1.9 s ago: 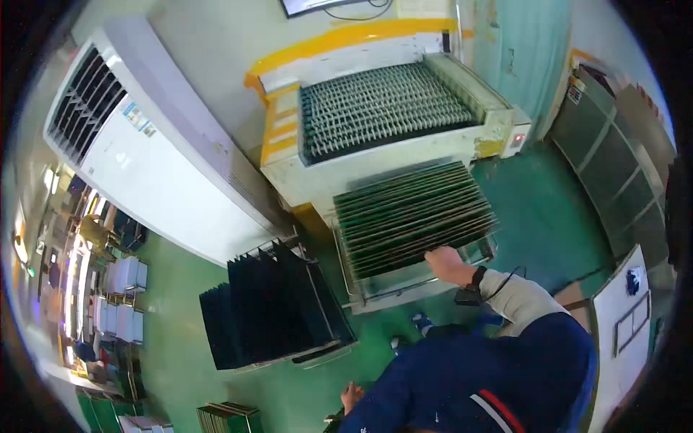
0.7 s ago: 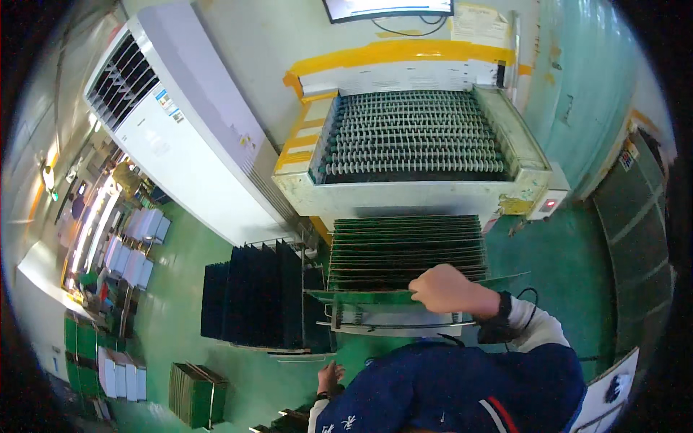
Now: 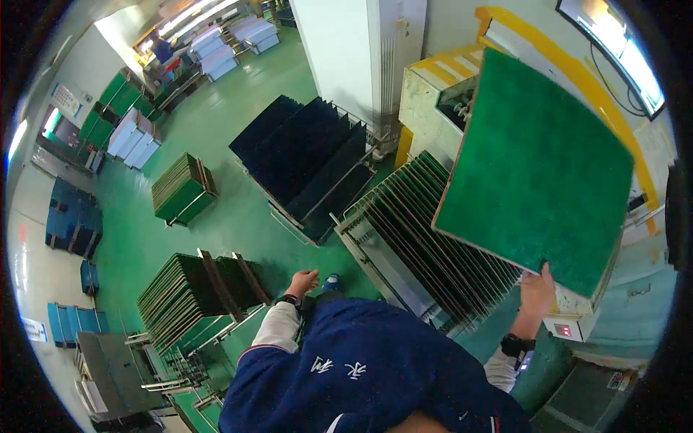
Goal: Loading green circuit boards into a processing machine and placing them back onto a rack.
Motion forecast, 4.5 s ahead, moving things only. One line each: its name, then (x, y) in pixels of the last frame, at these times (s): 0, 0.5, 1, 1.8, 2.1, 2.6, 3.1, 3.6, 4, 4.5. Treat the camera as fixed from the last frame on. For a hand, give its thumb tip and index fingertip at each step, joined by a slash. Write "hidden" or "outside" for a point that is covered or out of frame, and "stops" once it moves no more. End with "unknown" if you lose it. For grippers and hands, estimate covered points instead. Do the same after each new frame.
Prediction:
green circuit board: (536, 171) (507, 189) (527, 176) (532, 177) (532, 177) (531, 172) (558, 138) stops
green circuit board: hidden hidden hidden hidden hidden hidden (472, 204) (466, 205) (470, 205) (490, 193)
left hand: (317, 271)/(316, 274) (312, 273)/(312, 278) (337, 240)/(338, 244) (343, 236)/(342, 239) (348, 233)/(341, 239) (350, 225)/(345, 235) (350, 226)/(343, 236) (342, 226)/(344, 235) stops
right hand: (541, 266)/(542, 260) (503, 236)/(492, 238) (516, 211)/(507, 212) (517, 211)/(507, 212) (516, 209)/(503, 211) (519, 205)/(506, 204) (504, 211)/(500, 215) (478, 209)/(485, 215) (478, 216)/(484, 220) (506, 204)/(514, 211)

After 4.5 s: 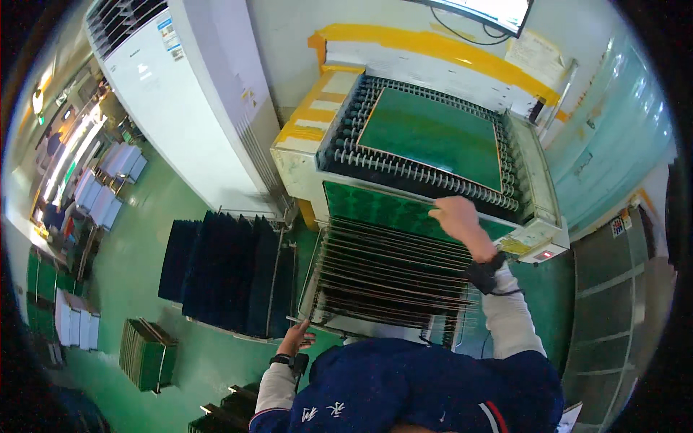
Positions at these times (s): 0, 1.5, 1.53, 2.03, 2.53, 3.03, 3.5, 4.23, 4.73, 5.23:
green circuit board: (412, 215) (416, 221) (417, 219) (433, 194) (438, 184) (440, 177) (443, 169) (424, 178) (424, 194) (424, 197)
left hand: (306, 321)/(309, 325) (304, 322)/(308, 327) (304, 322)/(307, 327) (300, 321)/(302, 326) (298, 320)/(302, 328) (300, 318)/(302, 328) (280, 316)/(281, 323) (305, 336)/(302, 338) (310, 333)/(308, 333) (295, 292)/(285, 286)
right hand: (431, 214)/(441, 214) (429, 278)/(422, 278) (430, 274)/(423, 274) (441, 234)/(432, 236) (440, 226)/(433, 228) (439, 219)/(429, 226) (452, 148)/(442, 156) (430, 125)/(439, 116) (428, 138)/(438, 127) (426, 141)/(436, 130)

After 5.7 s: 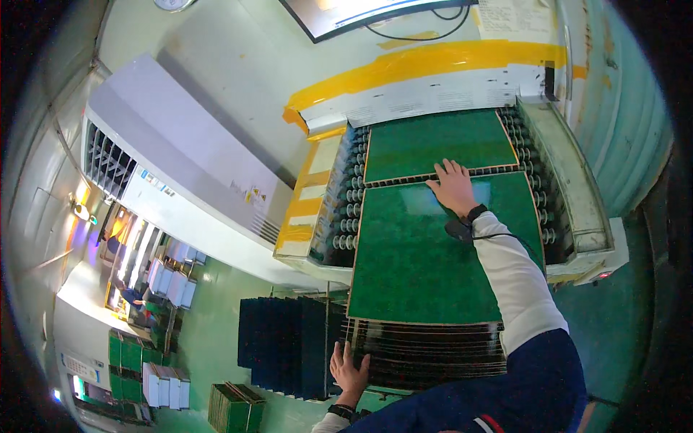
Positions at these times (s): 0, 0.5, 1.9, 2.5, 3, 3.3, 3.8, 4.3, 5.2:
green circuit board: (444, 247) (445, 237) (445, 211) (447, 185) stops
left hand: (368, 356)/(347, 342) (368, 357)/(347, 343) (368, 357)/(348, 343) (365, 355)/(346, 340) (416, 322)/(410, 302) (421, 320)/(418, 301) (388, 365)/(385, 360) (384, 398)/(380, 391) (388, 393)/(387, 388)
right hand: (430, 182)/(439, 164) (430, 175)/(439, 158) (414, 184)/(423, 162) (452, 203)/(465, 205) (520, 274)/(522, 253) (580, 291)/(570, 299) (592, 282)/(584, 289) (593, 278)/(588, 289) (592, 275)/(588, 278)

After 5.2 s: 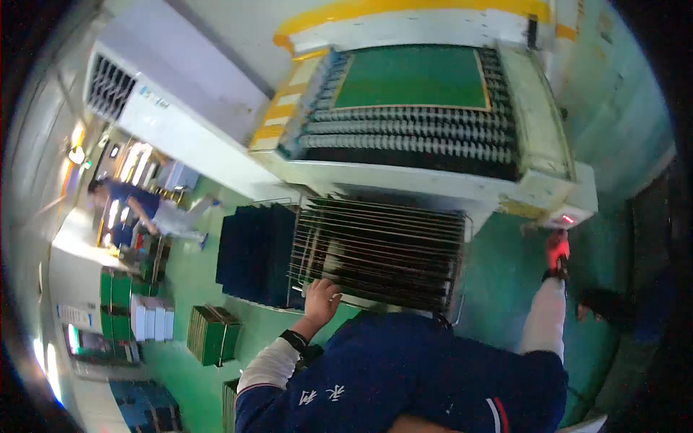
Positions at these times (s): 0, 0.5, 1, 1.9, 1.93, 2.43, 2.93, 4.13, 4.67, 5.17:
green circuit board: (370, 305) (419, 313) (417, 311) (255, 109) (258, 94) (524, 134) (498, 128) (546, 152) stops
left hand: (338, 297)/(338, 291) (332, 302)/(334, 291) (339, 298)/(338, 297) (128, 213)/(130, 204) (128, 206)/(131, 199) (329, 161)/(340, 144) (355, 193)/(368, 170) (360, 253)/(363, 238) (346, 291)/(350, 280) (340, 292)/(343, 284)

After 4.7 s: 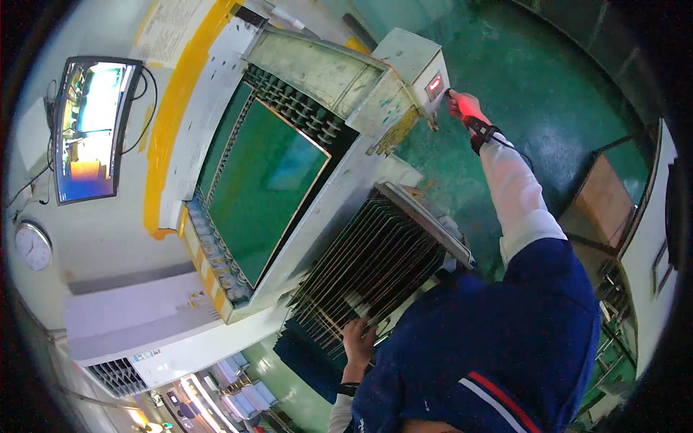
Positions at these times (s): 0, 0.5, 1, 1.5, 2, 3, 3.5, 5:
green circuit board: (395, 304) (395, 307) (396, 308) (396, 308) (396, 306) (399, 305) (365, 313) (298, 232)
left hand: (374, 328)/(368, 320) (372, 333)/(367, 327) (375, 335)/(370, 328) (379, 336)/(372, 327) (379, 332)/(374, 325) (381, 326)/(382, 325) (330, 359)/(329, 353) (299, 305)/(302, 297)

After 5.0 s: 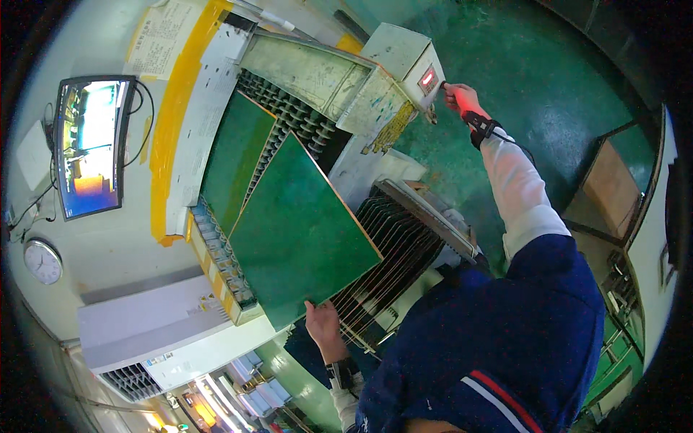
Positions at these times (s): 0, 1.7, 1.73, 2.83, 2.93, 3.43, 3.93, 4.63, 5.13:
green circuit board: (301, 233) (296, 209) (295, 211) (291, 201) (291, 201) (287, 197) (284, 191) (283, 184) (283, 184)
left hand: (304, 305)/(307, 297) (310, 269)/(313, 264) (310, 270)/(313, 265) (306, 258)/(313, 252) (306, 256)/(313, 250) (302, 252)/(310, 247) (298, 245)/(307, 243) (296, 256)/(308, 248) (349, 335)/(344, 332)
right hand: (444, 84)/(446, 86) (480, 187)/(484, 189) (478, 189)/(483, 190) (482, 188)/(485, 191) (481, 189)/(486, 192) (479, 193)/(485, 196) (479, 196)/(483, 197) (480, 197)/(484, 198) (398, 189)/(398, 191)

